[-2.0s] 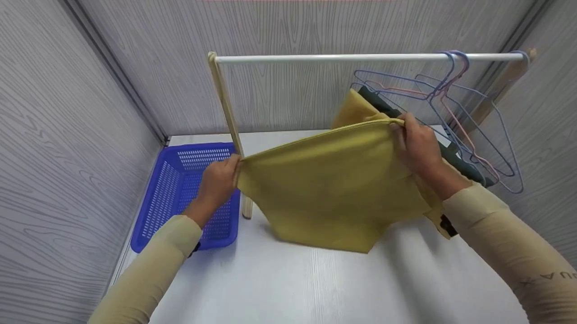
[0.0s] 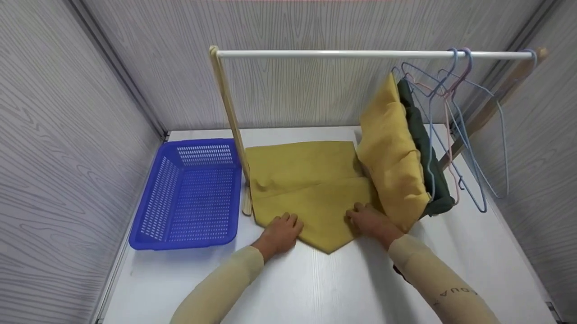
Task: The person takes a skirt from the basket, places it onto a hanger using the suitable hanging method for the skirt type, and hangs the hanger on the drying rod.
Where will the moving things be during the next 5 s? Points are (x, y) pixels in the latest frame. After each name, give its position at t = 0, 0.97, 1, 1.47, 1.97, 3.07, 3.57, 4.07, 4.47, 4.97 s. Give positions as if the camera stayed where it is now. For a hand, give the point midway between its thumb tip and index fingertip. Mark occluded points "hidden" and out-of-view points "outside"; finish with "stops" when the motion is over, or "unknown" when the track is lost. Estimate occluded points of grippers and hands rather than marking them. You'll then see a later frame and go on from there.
mustard yellow skirt: (311, 192) (311, 194) (311, 193) (311, 195) (311, 198) (309, 204) stops
right hand: (349, 215) (338, 229) (338, 229) (338, 228) (336, 230) (337, 218) (349, 164) (423, 108) (470, 92) (453, 113)

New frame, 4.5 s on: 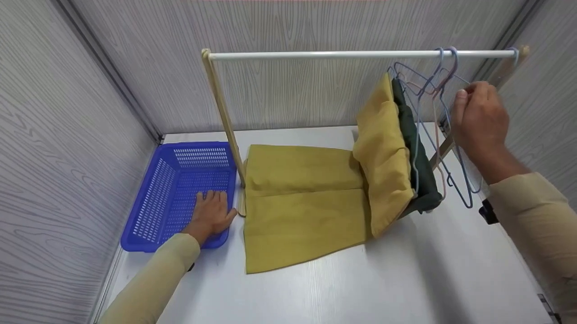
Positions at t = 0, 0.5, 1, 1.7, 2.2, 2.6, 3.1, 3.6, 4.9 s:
blue wire hanger: (449, 119) (447, 116) (457, 113) (452, 123) (420, 127) (421, 126) (421, 135) (375, 148) (321, 199)
right hand: (457, 90) (441, 110) (455, 108) (444, 116) (409, 122) (411, 120) (413, 127) (353, 148) (321, 188)

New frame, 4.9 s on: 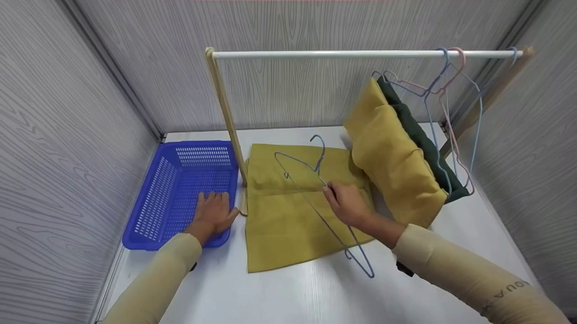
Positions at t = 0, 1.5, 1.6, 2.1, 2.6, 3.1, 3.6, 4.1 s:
mustard yellow skirt: (308, 205) (308, 205) (307, 203) (307, 203) (306, 201) (291, 188) (288, 184) (296, 191)
blue wire hanger: (324, 198) (382, 165) (383, 165) (384, 168) (387, 168) (381, 179) (368, 180) (360, 186)
left hand: (229, 196) (343, 228) (348, 232) (343, 236) (344, 229) (320, 194) (309, 183) (331, 207)
right hand: (323, 188) (384, 153) (387, 154) (390, 159) (394, 158) (384, 167) (368, 168) (352, 170)

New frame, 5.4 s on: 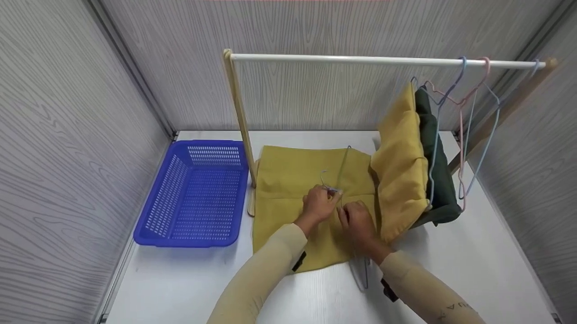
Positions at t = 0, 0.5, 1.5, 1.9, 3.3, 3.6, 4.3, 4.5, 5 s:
blue wire hanger: (344, 209) (345, 213) (341, 209) (325, 207) (313, 204) (315, 205) (317, 205) (321, 205) (330, 195)
left hand: (334, 191) (333, 196) (334, 187) (318, 182) (309, 180) (310, 179) (309, 177) (297, 176) (254, 181)
right hand: (338, 208) (358, 199) (360, 208) (360, 208) (356, 209) (331, 205) (315, 205) (318, 203) (328, 190)

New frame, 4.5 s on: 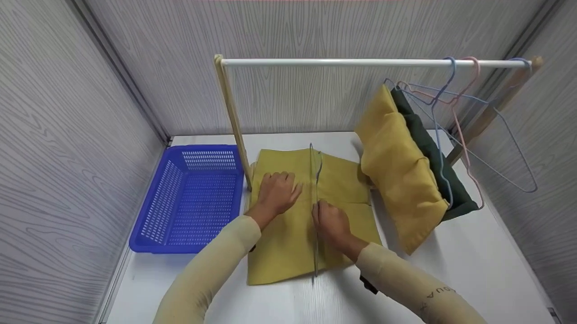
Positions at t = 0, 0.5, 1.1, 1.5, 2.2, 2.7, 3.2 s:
mustard yellow skirt: (312, 214) (311, 210) (321, 193) (339, 180) (353, 156) (386, 154) (416, 166)
blue wire hanger: (316, 207) (325, 197) (341, 171) (358, 156) (386, 125) (430, 119) (463, 124)
left hand: (292, 179) (249, 185) (236, 190) stops
right hand: (314, 205) (323, 192) (340, 167) (355, 156) (386, 133) (428, 124) (465, 134)

